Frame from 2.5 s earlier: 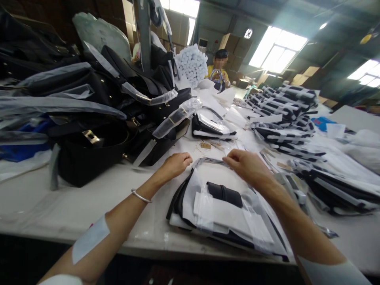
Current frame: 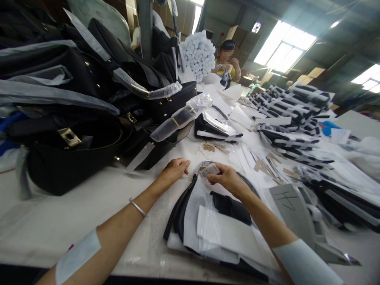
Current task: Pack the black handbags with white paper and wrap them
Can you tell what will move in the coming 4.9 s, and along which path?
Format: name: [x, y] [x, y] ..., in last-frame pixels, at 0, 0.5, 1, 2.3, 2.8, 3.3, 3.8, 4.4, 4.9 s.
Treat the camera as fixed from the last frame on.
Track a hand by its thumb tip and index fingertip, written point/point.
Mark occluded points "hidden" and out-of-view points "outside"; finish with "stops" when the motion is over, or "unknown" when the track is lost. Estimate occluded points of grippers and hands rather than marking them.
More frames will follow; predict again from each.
paper hang tag with string: [209, 170] [197, 170] hidden [188, 159] [187, 179] [185, 179] [184, 179] hidden hidden
black handbag wrapped in white paper: [224, 222] [224, 222] [224, 222] [224, 222] [225, 227] [214, 218] [204, 214] stops
left hand: [191, 161]/[187, 171] [193, 162]/[193, 165] [194, 165]/[194, 166] [185, 155]/[182, 156] [196, 173]/[196, 168] [205, 180]/[206, 166] [212, 221]/[215, 199] [197, 174]/[201, 164] [196, 174]/[200, 164]
right hand: [206, 177]/[206, 173] [202, 167]/[203, 171] [192, 170]/[192, 172] [203, 173]/[198, 165] [222, 169]/[218, 167] [243, 232]/[236, 208] [247, 218]/[247, 196] [251, 164]/[248, 162] [223, 138]/[222, 141]

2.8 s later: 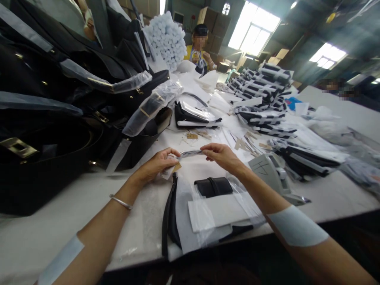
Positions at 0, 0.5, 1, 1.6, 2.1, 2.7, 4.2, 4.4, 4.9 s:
black handbag wrapped in white paper: [214, 203] [205, 199] [197, 198] stops
black handbag wrapped in white paper: [197, 113] [197, 113] [197, 113] [197, 113] [197, 113] [194, 113] [236, 153] [216, 216] [216, 211]
left hand: [179, 161]/[179, 157] [188, 166]/[188, 154] [199, 200]/[201, 181] [183, 163]/[186, 153] [182, 163]/[185, 154] [183, 165]/[185, 154] [179, 157]/[180, 149] [162, 181]/[165, 163] [200, 238]/[211, 213]
right hand: [203, 153]/[200, 152] [226, 202]/[220, 184] [230, 190]/[229, 173] [230, 145]/[228, 143] [204, 125]/[204, 128] [201, 122]/[195, 110] [294, 166]/[271, 139] [235, 224]/[219, 204] [230, 232]/[216, 214]

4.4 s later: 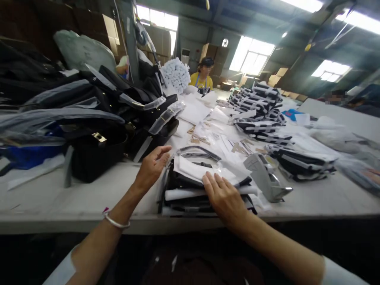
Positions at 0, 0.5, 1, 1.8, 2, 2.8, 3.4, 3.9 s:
black handbag wrapped in white paper: [203, 176] [204, 175] [207, 174] [205, 178] [204, 179] [201, 176] [202, 171] [203, 162]
left hand: [172, 155]/[174, 149] [194, 192]/[200, 175] [196, 193]/[199, 170] [192, 194]/[194, 180] [186, 195]/[194, 183] [189, 185]/[196, 177] [192, 189]/[196, 163] [190, 165]/[192, 156]
right hand: [216, 184]/[207, 173] [215, 194]/[205, 180] [205, 196]/[199, 176] [204, 193]/[197, 178] [204, 192]/[197, 178] [209, 191]/[197, 175] [207, 177]/[197, 162] [205, 169]/[199, 157]

